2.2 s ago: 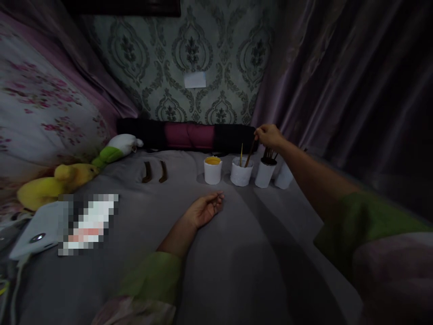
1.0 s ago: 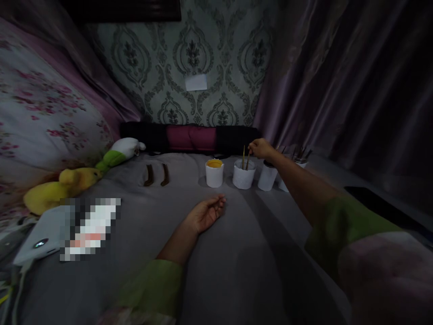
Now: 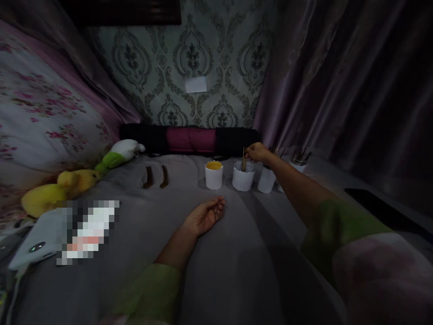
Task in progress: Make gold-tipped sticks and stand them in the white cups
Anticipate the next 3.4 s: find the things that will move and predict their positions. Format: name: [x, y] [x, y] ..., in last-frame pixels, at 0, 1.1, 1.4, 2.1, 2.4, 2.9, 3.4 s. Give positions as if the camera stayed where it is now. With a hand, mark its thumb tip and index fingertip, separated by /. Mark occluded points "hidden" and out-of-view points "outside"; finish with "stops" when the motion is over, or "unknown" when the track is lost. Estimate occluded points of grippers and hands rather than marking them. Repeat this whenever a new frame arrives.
right hand: [245, 152]/[244, 154] [251, 144]/[250, 149] [255, 142]/[252, 149] [256, 149]/[252, 159] [242, 167]/[239, 177] [231, 186]/[230, 196] [233, 189]/[230, 198]

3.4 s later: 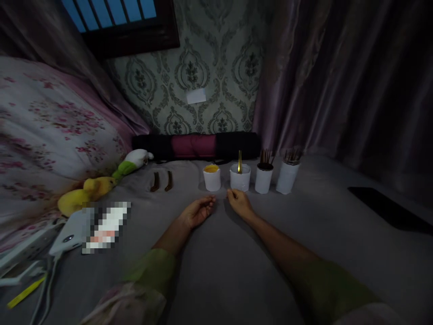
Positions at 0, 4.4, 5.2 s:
left hand: [211, 200]/[213, 197] [170, 179]/[173, 177] [181, 185]/[182, 182]

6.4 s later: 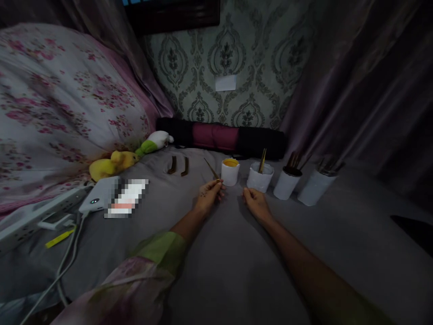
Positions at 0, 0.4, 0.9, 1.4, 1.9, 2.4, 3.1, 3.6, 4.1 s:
thin gold brush-like stick: [212, 170] [218, 169] [228, 172] [238, 169] [248, 178] [251, 182] stops
left hand: [222, 184]/[224, 181] [227, 188]/[228, 185] [228, 192]/[231, 189] [228, 195]/[233, 191] [229, 199]/[236, 193] [230, 201]/[236, 196] [231, 202]/[236, 200] [231, 202]/[236, 201] [230, 199]/[234, 198]
right hand: [245, 189]/[242, 198] [246, 189]/[242, 198] [246, 188]/[242, 196] [246, 188]/[242, 194] stops

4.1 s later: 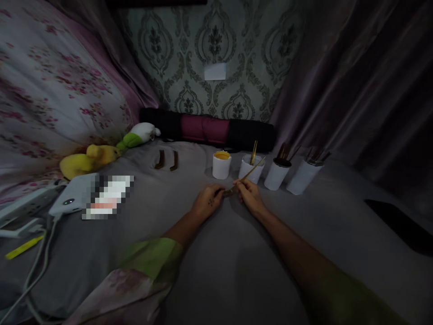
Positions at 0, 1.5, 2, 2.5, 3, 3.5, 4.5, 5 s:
thin gold brush-like stick: [244, 177] [242, 178] [242, 180] [241, 181] [242, 184] [244, 183] [253, 177] [275, 148]
left hand: [223, 192]/[227, 190] [233, 201]/[238, 196] [234, 202]/[238, 197] [235, 203]/[236, 199] [235, 204]/[236, 200] [235, 204]/[236, 200] [227, 198]/[232, 195] [221, 192]/[225, 189]
right hand: [238, 182]/[234, 183] [239, 185]/[235, 187] [239, 185]/[234, 187] [239, 183]/[235, 185] [251, 174]/[245, 175] [261, 163]/[256, 167] [271, 149]/[271, 158] [301, 120]/[295, 128]

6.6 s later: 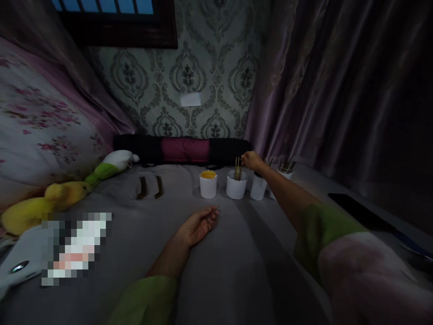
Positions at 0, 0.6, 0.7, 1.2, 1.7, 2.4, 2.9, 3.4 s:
right hand: [242, 157]/[241, 161] [241, 159]/[241, 163] [241, 159]/[241, 163] [241, 159]/[240, 162] [239, 160]/[238, 163] [241, 161]/[240, 163] [237, 157]/[236, 164] [224, 185]/[224, 193]

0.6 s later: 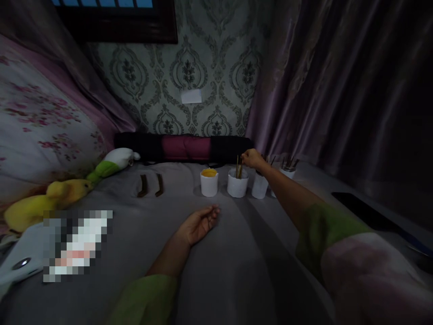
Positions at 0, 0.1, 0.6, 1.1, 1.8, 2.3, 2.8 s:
right hand: [243, 157]/[242, 162] [243, 158]/[242, 161] [242, 157]/[241, 161] [240, 159]/[239, 162] [242, 159]/[241, 161] [239, 155]/[238, 162] [225, 184]/[225, 192]

